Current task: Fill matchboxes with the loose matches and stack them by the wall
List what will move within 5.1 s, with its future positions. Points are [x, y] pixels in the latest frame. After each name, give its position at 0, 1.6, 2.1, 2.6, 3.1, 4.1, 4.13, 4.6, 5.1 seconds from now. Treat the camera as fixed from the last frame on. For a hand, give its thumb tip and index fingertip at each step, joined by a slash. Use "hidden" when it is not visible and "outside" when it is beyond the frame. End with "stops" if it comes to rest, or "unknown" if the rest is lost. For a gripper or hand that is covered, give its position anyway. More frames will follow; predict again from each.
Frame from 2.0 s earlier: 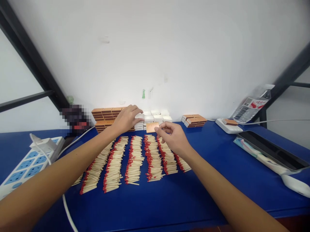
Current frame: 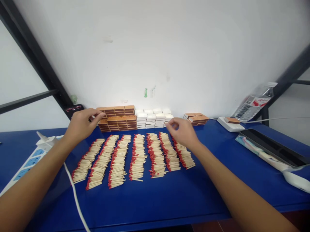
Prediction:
orange matchbox sleeve: hidden [203, 132] [202, 133] [200, 134] [146, 132] [125, 144] [126, 144] [129, 141] [138, 136]
white matchbox tray: hidden hidden [198, 137] [197, 136] [141, 135] [123, 145] [118, 146] [122, 145] [86, 163]
bunch of red-tipped matches: hidden hidden hidden hidden hidden hidden hidden [122, 144] [86, 161]
left hand: [106, 114]/[105, 117] [104, 132]/[105, 130] [105, 134]/[106, 133] [105, 135]/[107, 135] [123, 148]/[123, 135] [128, 151]/[125, 139] [128, 151]/[125, 140] [127, 150]/[126, 137] [85, 173]/[88, 161]
right hand: [164, 125]/[166, 130] [195, 136]/[208, 127] [196, 134]/[206, 133] [193, 121]/[202, 118] [140, 137]/[148, 133] [127, 146]/[133, 144] [126, 146]/[132, 144] [132, 138]/[138, 146] [139, 133]/[145, 141]

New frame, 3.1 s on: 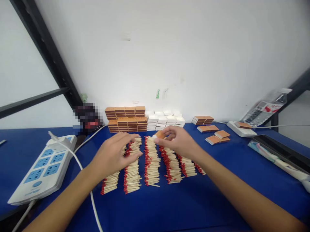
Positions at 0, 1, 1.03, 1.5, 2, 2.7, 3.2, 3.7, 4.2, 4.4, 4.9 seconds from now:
orange matchbox sleeve: [161, 135] [142, 147] [142, 147] [146, 144] [154, 138] [153, 140] stops
white matchbox tray: [155, 137] [140, 148] [135, 149] [137, 147] [100, 166] [88, 218] [80, 213] [78, 211] [82, 208] [83, 204] [80, 205]
bunch of red-tipped matches: hidden hidden hidden [137, 147] [100, 164] [87, 218] [79, 213] [78, 211] [82, 207] [82, 203] [80, 203]
white power cable: [91, 192] [91, 192] [91, 192] [91, 192] [91, 192] [42, 203] [34, 206] [36, 204] [41, 201] [40, 201] outside
left hand: [140, 152]/[139, 137] [144, 154]/[141, 142] [145, 155]/[142, 142] [143, 153]/[140, 139] [100, 177]/[101, 163] outside/[91, 204] [78, 223]/[86, 196] [80, 220]/[85, 199] [85, 217]/[90, 193] [85, 215]/[91, 187] [77, 215]/[87, 196]
right hand: [156, 140]/[163, 136] [146, 149]/[150, 147] [145, 150]/[149, 147] [150, 141]/[155, 149] [157, 136]/[160, 144] [155, 138]/[159, 145] stops

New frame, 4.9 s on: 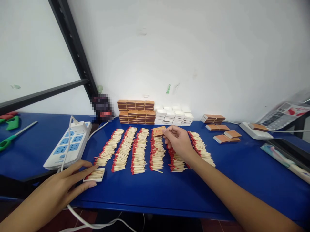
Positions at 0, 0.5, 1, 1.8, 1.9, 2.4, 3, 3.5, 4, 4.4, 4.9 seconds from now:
white matchbox tray: [95, 175] [100, 164] [100, 162] [100, 161] [98, 160] [85, 171] [97, 186] [95, 178] [93, 186] [95, 182] [82, 175]
bunch of red-tipped matches: [95, 173] [101, 160] hidden hidden hidden [102, 164] stops
white power cable: [70, 208] [73, 199] [77, 195] [85, 189] [85, 188] [95, 192] [98, 211] [91, 206] [83, 219] [87, 213] [79, 204]
left hand: [93, 182]/[100, 170] [95, 168]/[104, 160] [98, 167]/[100, 153] [99, 169]/[103, 152] [97, 169]/[100, 151] [90, 176]/[92, 156] [96, 192]/[103, 177] [90, 187]/[96, 176] [84, 193]/[94, 189] [87, 190]/[96, 184] [87, 179]/[86, 164]

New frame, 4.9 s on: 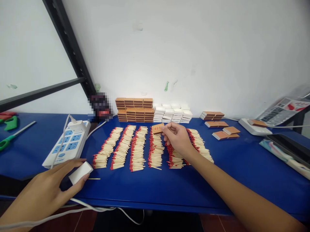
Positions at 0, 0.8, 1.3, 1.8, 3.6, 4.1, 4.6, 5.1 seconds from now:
white matchbox tray: [81, 173] [88, 170] [90, 170] [96, 170] [80, 189] [90, 182] [101, 161] [123, 110]
white power cable: [77, 202] [79, 199] [80, 199] [85, 200] [69, 219] [80, 210] [100, 180] [100, 180]
left hand: [85, 177]/[85, 163] [94, 171]/[96, 160] [95, 173]/[98, 160] [100, 174]/[105, 156] [79, 192]/[88, 176] [89, 188]/[99, 170] [103, 165]/[106, 152] [123, 116]/[121, 116]

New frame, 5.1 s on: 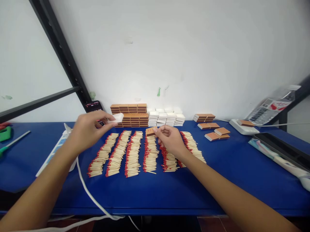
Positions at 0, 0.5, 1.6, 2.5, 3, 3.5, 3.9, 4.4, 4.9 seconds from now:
orange matchbox sleeve: [151, 131] [154, 130] [164, 120] [124, 118] [119, 115] stops
white matchbox tray: [117, 118] [156, 107] [161, 110] stops
left hand: [117, 123]/[115, 123] [158, 108]/[159, 110] [163, 120]/[161, 113] [125, 123]/[122, 117] [118, 118]/[114, 116] [117, 117]/[110, 117] [121, 121]/[110, 115] stops
right hand: [153, 128]/[158, 135] [153, 128]/[157, 135] [162, 119]/[164, 127] [154, 127]/[155, 131] [153, 128]/[155, 135] stops

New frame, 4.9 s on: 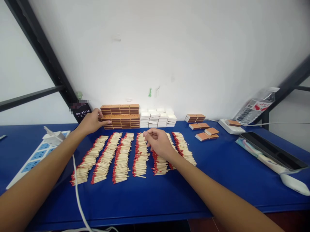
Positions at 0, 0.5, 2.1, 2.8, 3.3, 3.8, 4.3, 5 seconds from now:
orange matchbox: [202, 137] [202, 137] [202, 137] [202, 137] [202, 137] [202, 137] [200, 137] [196, 130]
right hand: [142, 131]/[146, 139] [142, 132]/[146, 139] [142, 133]/[145, 139] [148, 129]/[150, 135] [203, 124]/[210, 126] [208, 132]/[213, 133] [207, 135]/[210, 135] [196, 132]/[197, 128]

